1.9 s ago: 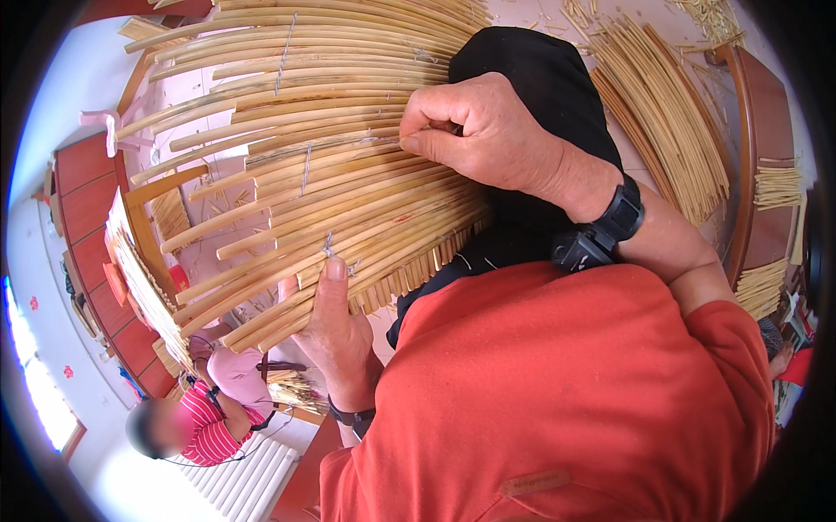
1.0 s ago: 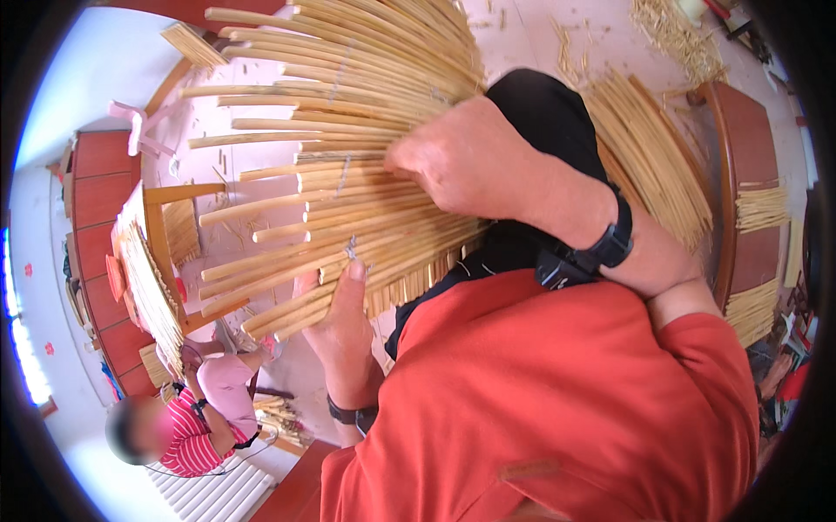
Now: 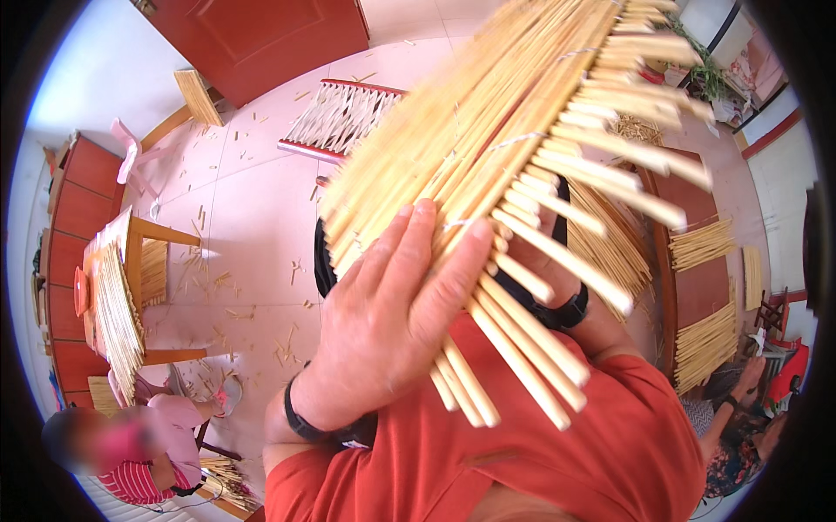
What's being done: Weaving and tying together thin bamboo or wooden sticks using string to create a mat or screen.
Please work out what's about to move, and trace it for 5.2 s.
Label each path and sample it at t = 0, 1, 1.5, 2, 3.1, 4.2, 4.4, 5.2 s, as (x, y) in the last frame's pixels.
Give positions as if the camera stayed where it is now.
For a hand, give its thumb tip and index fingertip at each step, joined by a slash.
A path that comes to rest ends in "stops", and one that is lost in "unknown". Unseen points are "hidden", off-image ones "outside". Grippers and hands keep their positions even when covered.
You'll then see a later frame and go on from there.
woven stick mat: (470, 130) (383, 195) (383, 192) (383, 191) (378, 173) (378, 173) (383, 168) (382, 179)
needle with white string: hidden hidden hidden hidden (403, 206) (381, 259) (384, 269) (451, 143)
left hand: (450, 277)/(480, 221) (390, 279)/(403, 238) (385, 275)/(401, 235) (389, 275)/(401, 234) (413, 270)/(419, 219) (411, 239)/(396, 206) (406, 238)/(395, 204) (369, 251)/(349, 216)
right hand: (479, 203)/(469, 184) (431, 245)/(420, 245) (432, 241)/(421, 240) (433, 235)/(422, 235) (407, 201)/(413, 199) (400, 230)/(402, 244) (400, 228)/(403, 247) (489, 108)/(477, 110)

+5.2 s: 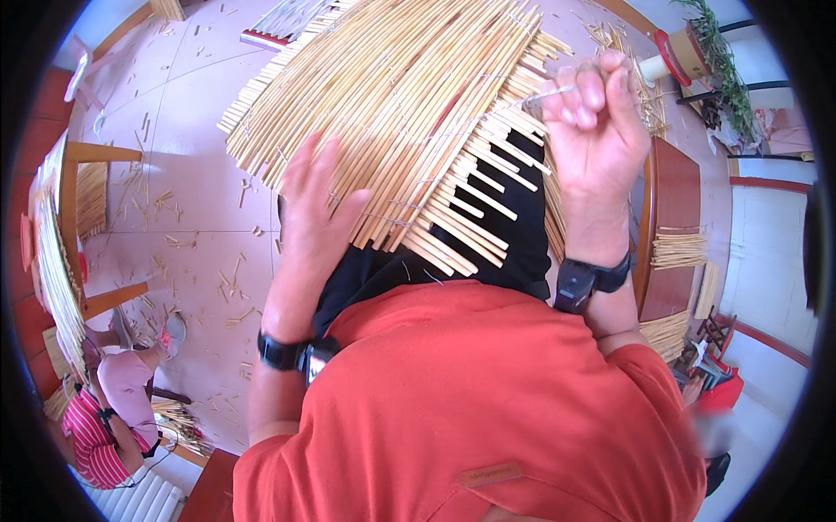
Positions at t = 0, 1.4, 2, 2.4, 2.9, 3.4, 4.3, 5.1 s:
woven stick mat: (389, 98) (389, 98) (379, 112) (378, 117) (373, 113) (369, 112) (363, 111) (423, 11)
needle with white string: (549, 93) (445, 111) (440, 133) (439, 134) (421, 136) hidden hidden hidden
left hand: (355, 194)/(334, 144) (328, 238)/(357, 231) (344, 197)/(373, 177) (362, 204)/(380, 185) (367, 208)/(386, 184) (341, 214)/(386, 175) (361, 215)/(396, 166) (418, 236)/(384, 135)
right hand: (626, 78)/(606, 70) (447, 72)/(439, 79) (447, 130)/(437, 131) (443, 132)/(440, 134) (438, 123)/(441, 127) (434, 124)/(439, 128) (419, 134)/(421, 135) (400, 164)/(386, 146)

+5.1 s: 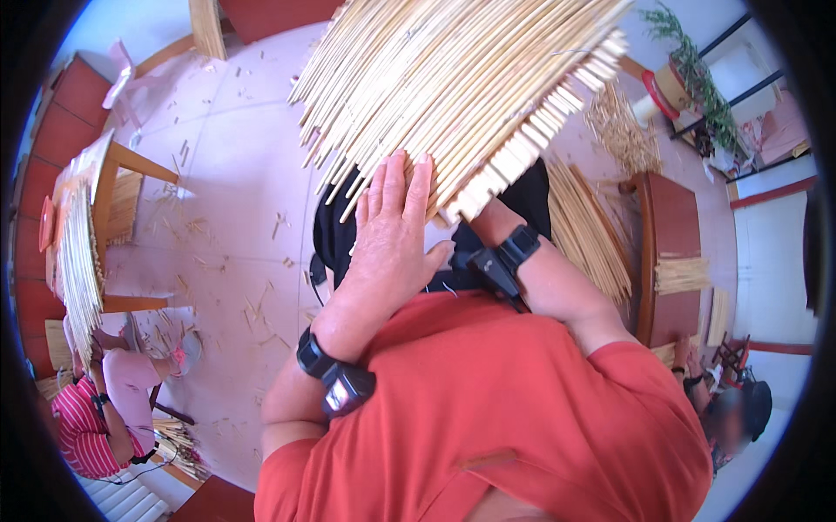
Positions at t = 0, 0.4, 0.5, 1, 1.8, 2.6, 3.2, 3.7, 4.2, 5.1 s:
woven stick mat: (444, 72) (438, 142) (436, 145) (438, 144) (445, 138) (416, 108) (318, 115) (335, 97) (245, 113) (214, 128)
needle with white string: hidden hidden hidden hidden hidden hidden (308, 169) (296, 180) (296, 170) (260, 170)
left hand: (441, 240)/(419, 156) (443, 258)/(429, 199) (437, 239)/(419, 190) (421, 217)/(419, 188) (374, 213)/(404, 185) (385, 252)/(359, 181) (273, 301)/(240, 210) (278, 188)/(241, 171) (177, 181)/(166, 180) (169, 194)/(152, 196)
right hand: (428, 183)/(418, 170) (442, 215)/(433, 205) (443, 215)/(434, 206) (445, 214)/(437, 204) (454, 220)/(446, 208) (410, 167)/(416, 165) (325, 159)/(332, 162) (303, 171)/(309, 179) (338, 180)/(330, 174) (278, 170)/(258, 167)

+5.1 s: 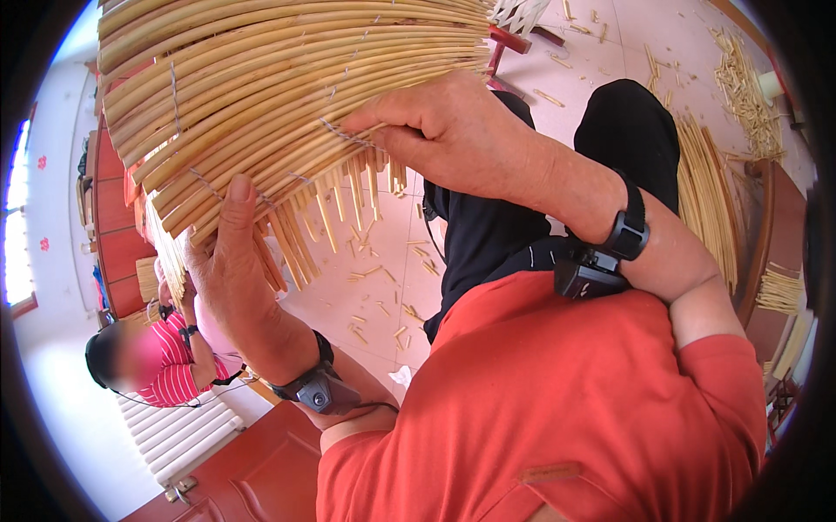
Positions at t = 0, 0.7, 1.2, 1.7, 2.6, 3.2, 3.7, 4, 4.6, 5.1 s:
woven stick mat: (287, 85) (298, 95) (608, 162) (627, 173) (613, 178) (607, 175) (610, 168) (608, 167) (603, 158) (627, 152)
needle with white string: (359, 132) (375, 142) hidden hidden hidden hidden hidden hidden hidden hidden
left hand: (241, 178)/(224, 173) (264, 190)/(238, 192) (553, 314)/(570, 241) (576, 335)/(556, 228) (529, 237)/(554, 218) (529, 230)/(557, 213) (533, 225)/(555, 210) (535, 225)/(555, 209) (453, 227)/(462, 230) (491, 257)/(515, 207)
right hand: (384, 132)/(356, 127) (402, 141)/(376, 133) (596, 224)/(582, 209) (620, 236)/(611, 219) (630, 247)/(623, 227) (629, 251)/(624, 231) (630, 253)/(625, 231) (630, 253)/(625, 230) (653, 259)/(654, 230) (711, 214)/(705, 172)

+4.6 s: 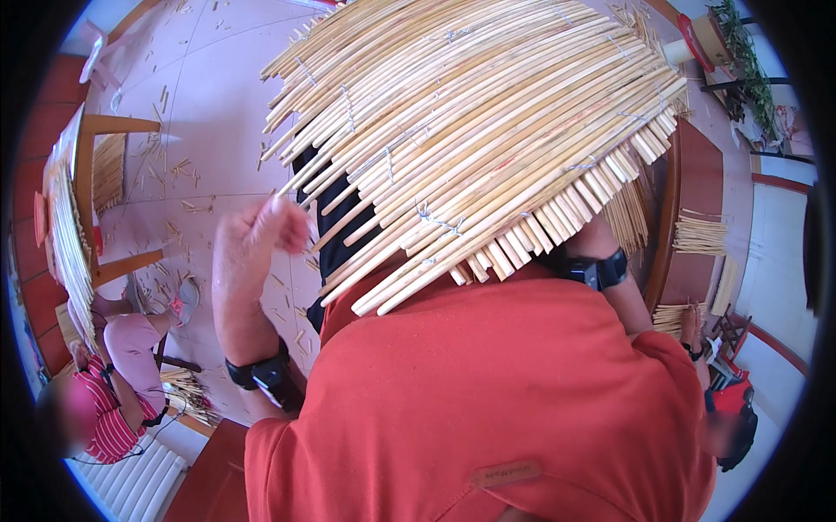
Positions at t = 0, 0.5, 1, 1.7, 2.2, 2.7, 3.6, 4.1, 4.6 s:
woven stick mat: (468, 117) (477, 94) (473, 48) (418, 34) (425, 34) (410, 55) (407, 51) (401, 55) (398, 58)
needle with white string: hidden hidden hidden hidden (398, 89) (435, 26) (419, 65) (419, 71) hidden
left hand: (293, 205)/(311, 209) (334, 229)/(367, 178) (358, 231)/(357, 163) (372, 120)/(373, 106) (412, 119)/(419, 98) (412, 121)/(420, 89) (320, 186)/(375, 167) (342, 136)/(401, 117) (345, 139)/(400, 119)
right hand: (539, 213)/(534, 183) (594, 147)/(584, 108) (626, 145)/(618, 105) (434, 79)/(434, 72) (397, 67)/(400, 63) outside (444, 66)/(436, 70) (440, 62)/(433, 67) (438, 57)/(434, 63)

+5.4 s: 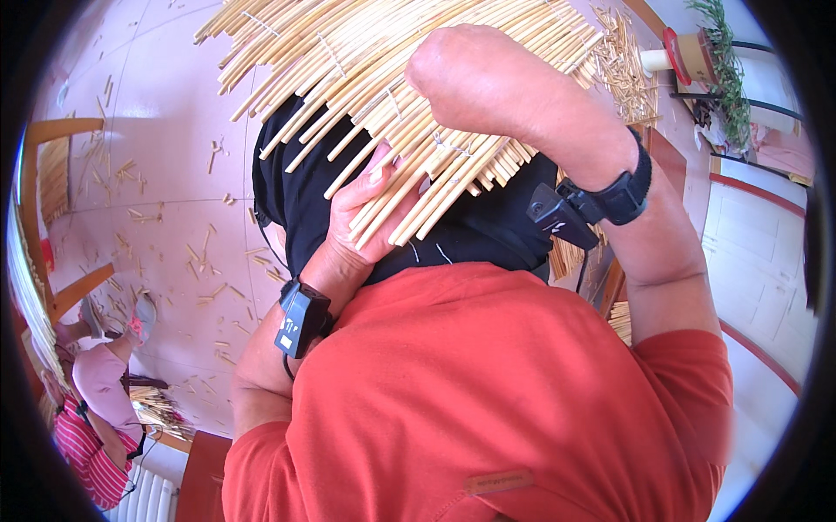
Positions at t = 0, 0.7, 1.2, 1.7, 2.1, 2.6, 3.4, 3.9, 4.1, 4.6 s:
woven stick mat: (392, 65) (416, 23) outside (482, 79) (481, 84) (474, 81) (469, 80) (479, 72) (481, 71) (508, 36)
left hand: (380, 175)/(409, 134) (363, 116)/(394, 82) (482, 208)/(472, 32) (412, 237)/(418, 165) (382, 189)/(414, 144) (415, 187)/(428, 151) (399, 188)/(440, 152) (398, 187)/(442, 143) (404, 186)/(451, 142) (415, 184)/(457, 80)
right hand: (449, 87)/(446, 89) (438, 62)/outside (448, 51)/outside (431, 146)/(417, 126) (438, 156)/(433, 127) (447, 181)/(432, 152) (481, 174)/(456, 152) (479, 167)/(453, 172) (460, 209)/(450, 221) (473, 136)/(456, 131)

